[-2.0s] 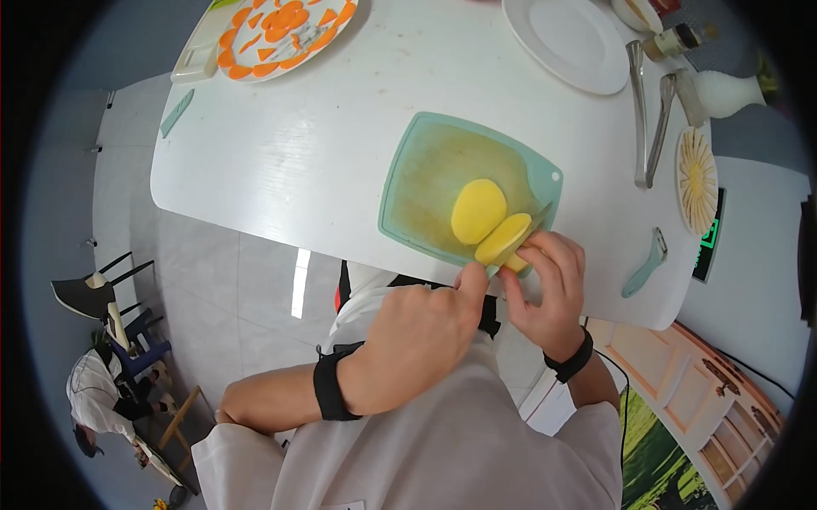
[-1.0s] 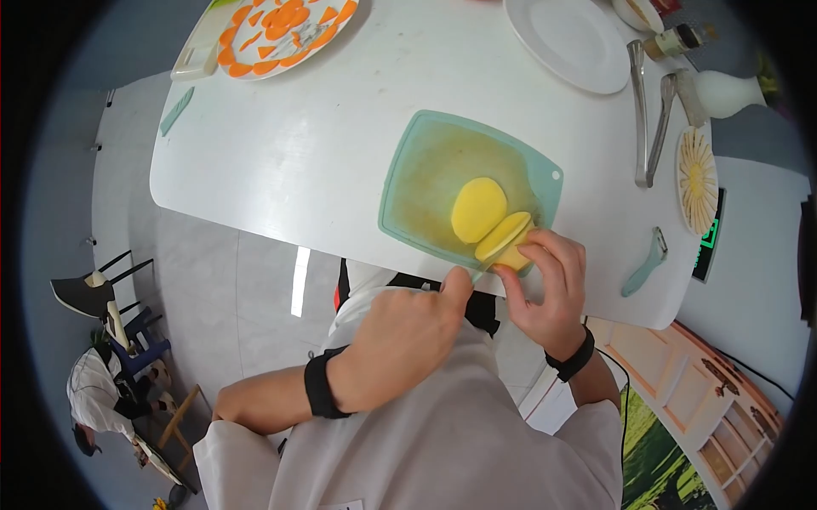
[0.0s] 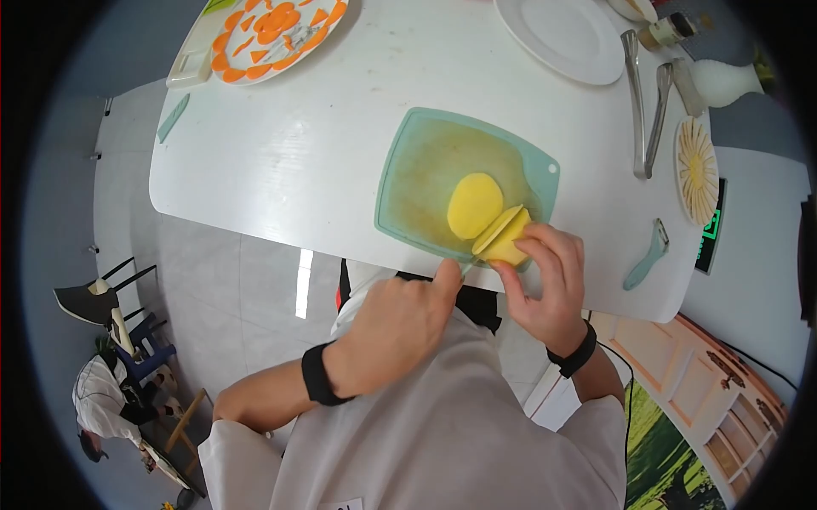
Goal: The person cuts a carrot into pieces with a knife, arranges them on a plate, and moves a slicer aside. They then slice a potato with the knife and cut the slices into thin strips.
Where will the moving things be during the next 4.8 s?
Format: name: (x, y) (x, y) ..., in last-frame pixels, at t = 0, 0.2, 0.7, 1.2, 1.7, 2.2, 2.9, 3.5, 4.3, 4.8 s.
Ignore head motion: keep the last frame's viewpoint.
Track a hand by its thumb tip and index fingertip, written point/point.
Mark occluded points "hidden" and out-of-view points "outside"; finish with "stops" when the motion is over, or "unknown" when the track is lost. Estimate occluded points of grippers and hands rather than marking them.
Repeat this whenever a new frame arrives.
left hand: (448, 291)/(434, 290) (445, 293)/(432, 289) (451, 284)/(437, 281) (440, 288)/(426, 285) (449, 280)/(435, 277) (439, 288)/(426, 289) (441, 309)/(433, 313) (454, 304)/(439, 304) (445, 304)/(433, 305) (449, 294)/(438, 292)

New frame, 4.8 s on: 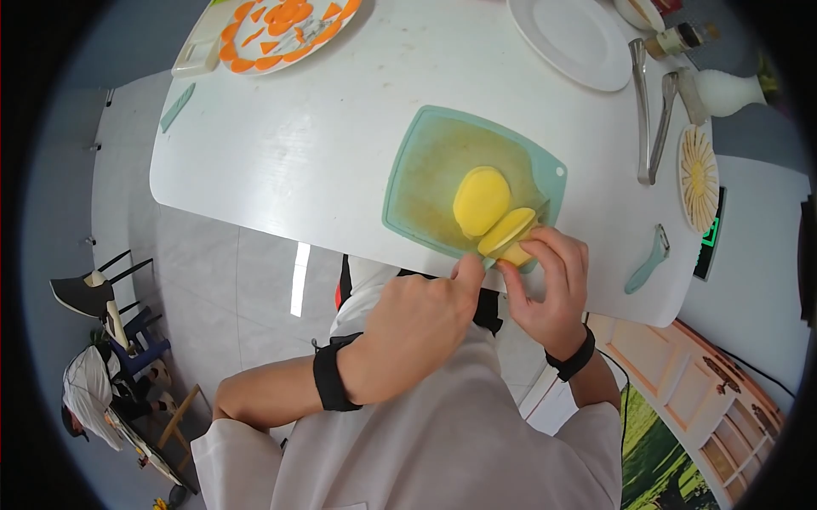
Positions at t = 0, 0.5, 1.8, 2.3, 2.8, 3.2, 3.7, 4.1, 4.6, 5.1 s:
small knife with green handle: (504, 247) (491, 253) (482, 252) (477, 253) (477, 246) (477, 248) (481, 248) (510, 262) stops
thin potato slice: hidden (503, 228) (503, 228) (506, 224) (507, 219) (496, 214) (486, 197) stops
left hand: (457, 294)/(447, 292) (455, 293)/(440, 292) (452, 286)/(436, 284) (449, 285)/(435, 285) (445, 283)/(432, 279) (437, 282)/(430, 282) (443, 287)/(430, 287) (464, 307)/(448, 312) (464, 303)/(450, 307) (453, 314)/(451, 312)
right hand: (507, 263)/(525, 240) (508, 262)/(525, 239) (508, 262)/(524, 239) (511, 260)/(529, 238) (521, 257)/(539, 232) (518, 207)/(518, 188) (528, 180)/(528, 163) (535, 261)/(542, 256) (524, 261)/(527, 249) (525, 261)/(527, 246)

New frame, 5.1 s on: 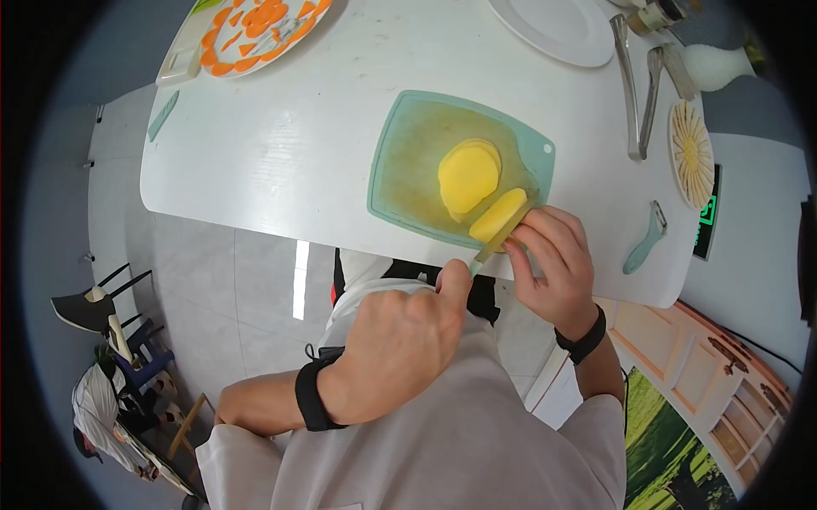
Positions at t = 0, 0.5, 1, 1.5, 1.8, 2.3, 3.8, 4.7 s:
small knife with green handle: (494, 245) (498, 240) (503, 234) (503, 232) (493, 237) (489, 238) (481, 230) (467, 233)
left hand: (440, 300)/(438, 298) (451, 290)/(443, 292) (453, 285)/(448, 289) (452, 286)/(448, 286) (451, 287)/(440, 289) (452, 282)/(438, 286) (449, 270)/(432, 266) (438, 271)/(422, 266)

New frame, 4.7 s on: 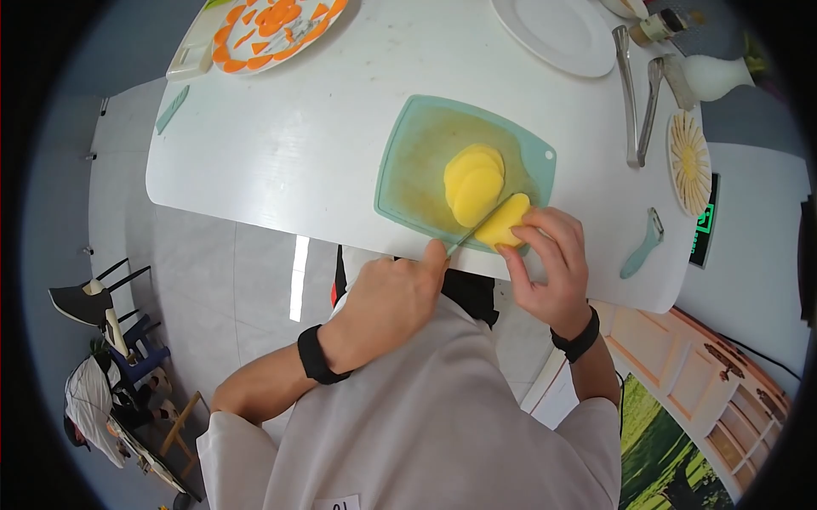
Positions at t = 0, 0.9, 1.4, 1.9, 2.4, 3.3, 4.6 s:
small knife with green handle: (470, 235) (496, 248) (509, 233) (499, 236) (490, 243) (483, 240) (471, 233)
left hand: (441, 271)/(425, 266) (458, 293)/(441, 297) (471, 278)/(457, 279) (460, 284)/(444, 284) (457, 281)/(441, 282) (446, 275)/(438, 274) (446, 268)/(430, 265)

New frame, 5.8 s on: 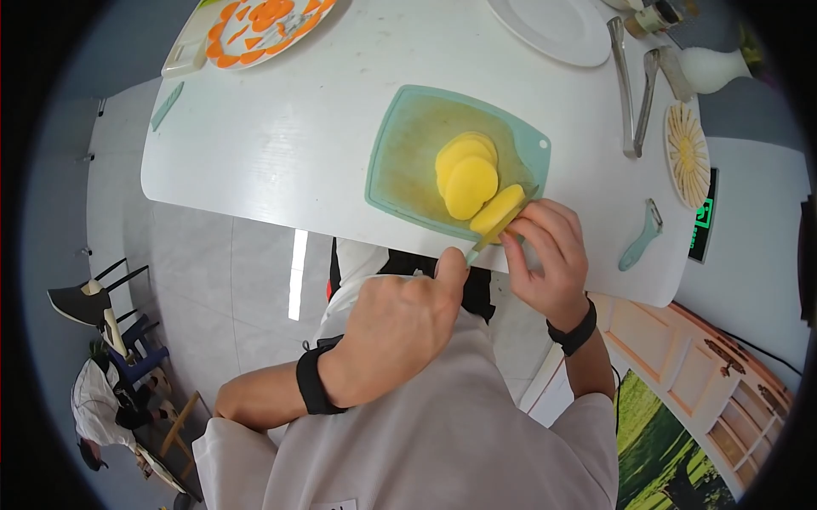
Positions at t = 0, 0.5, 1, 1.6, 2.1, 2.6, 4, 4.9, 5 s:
small knife with green handle: (489, 237) (490, 240) (490, 240) (502, 224) (493, 233) (494, 224) (474, 230) (473, 224) (474, 221)
left hand: (453, 283)/(436, 285) (452, 287)/(437, 289) (453, 287)/(438, 287) (462, 274)/(447, 278) (453, 276)/(440, 279) (459, 272)/(440, 274) (447, 265)/(430, 263) (444, 260)/(428, 256) (445, 258)/(428, 255)

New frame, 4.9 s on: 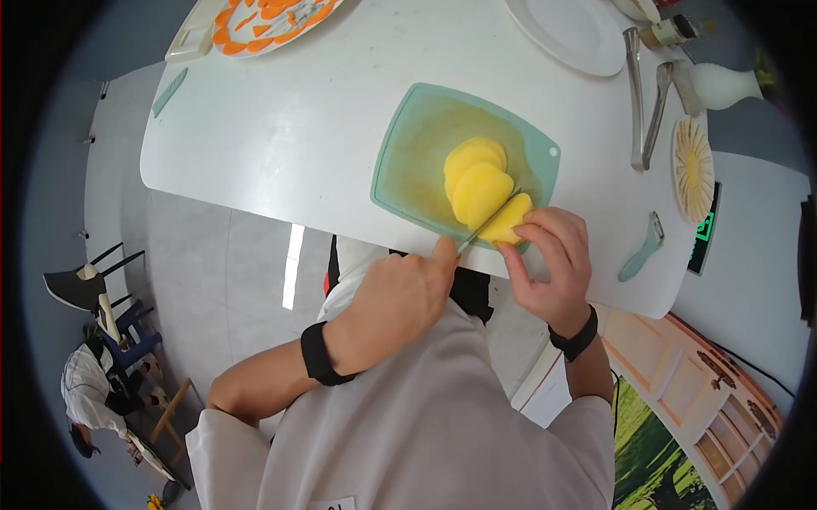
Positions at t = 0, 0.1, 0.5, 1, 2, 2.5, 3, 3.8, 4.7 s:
small knife with green handle: (480, 229) (482, 227) (485, 239) (497, 251) (507, 237) (505, 234) (491, 245) (483, 241) (491, 229)
left hand: (449, 265)/(433, 260) (450, 262)/(433, 259) (453, 283)/(435, 282) (459, 296)/(442, 294) (467, 282)/(448, 283) (465, 278)/(449, 279) (450, 283)/(436, 285) (447, 273)/(431, 272) (451, 267)/(438, 257)

